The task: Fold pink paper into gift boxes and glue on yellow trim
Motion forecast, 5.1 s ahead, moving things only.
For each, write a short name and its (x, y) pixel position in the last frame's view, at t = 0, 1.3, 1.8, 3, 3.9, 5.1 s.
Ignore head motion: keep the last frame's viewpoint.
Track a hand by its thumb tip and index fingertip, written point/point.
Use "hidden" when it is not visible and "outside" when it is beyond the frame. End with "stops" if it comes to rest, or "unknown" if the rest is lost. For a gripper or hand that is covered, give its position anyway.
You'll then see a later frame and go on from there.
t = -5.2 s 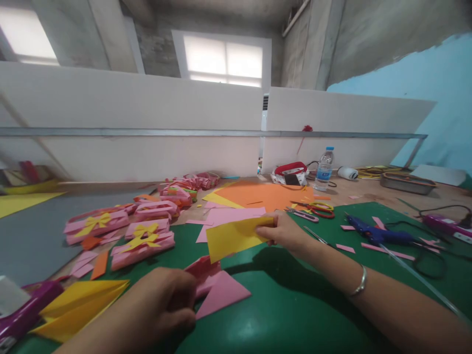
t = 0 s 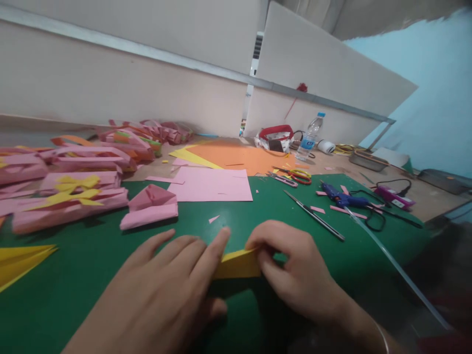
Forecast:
yellow paper strip: (235, 265) (199, 198) (170, 243) (195, 188) (182, 225) (174, 246)
left hand: (207, 291)/(228, 238) (219, 197)/(202, 196) (209, 192)/(203, 202) unknown
right hand: (264, 250)/(249, 255) (209, 191)/(211, 193) (207, 193)/(211, 197) (231, 172)/(231, 176) (216, 185)/(217, 188) (213, 191)/(212, 194)

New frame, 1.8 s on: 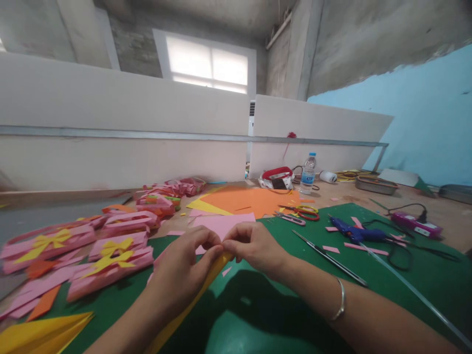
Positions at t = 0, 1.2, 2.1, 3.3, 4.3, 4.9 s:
yellow paper strip: (193, 300) (211, 241) (202, 280) (196, 303) (199, 319) (229, 243)
right hand: (222, 246)/(224, 249) (240, 221)/(240, 225) (228, 237)/(229, 239) (226, 244)/(226, 246) (225, 253)/(226, 257) (248, 213)/(253, 217)

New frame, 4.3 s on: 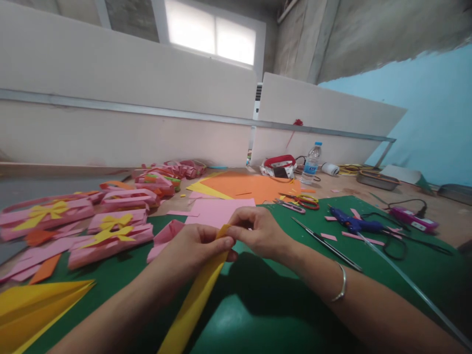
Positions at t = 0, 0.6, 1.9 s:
yellow paper strip: (199, 293) (231, 225) (207, 205)
left hand: (241, 238)/(239, 250) (235, 243)/(229, 255) (156, 181)/(163, 182)
right hand: (227, 234)/(227, 237) (251, 197)/(256, 201) (228, 234)/(235, 238)

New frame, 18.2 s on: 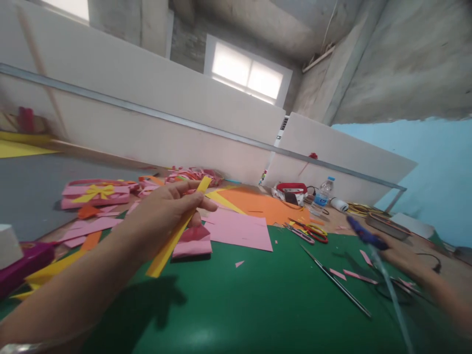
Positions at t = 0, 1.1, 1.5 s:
yellow paper strip: (179, 228) (198, 255) (197, 257)
left hand: (212, 197)/(212, 188) (232, 227)/(232, 218) (231, 229)/(232, 220)

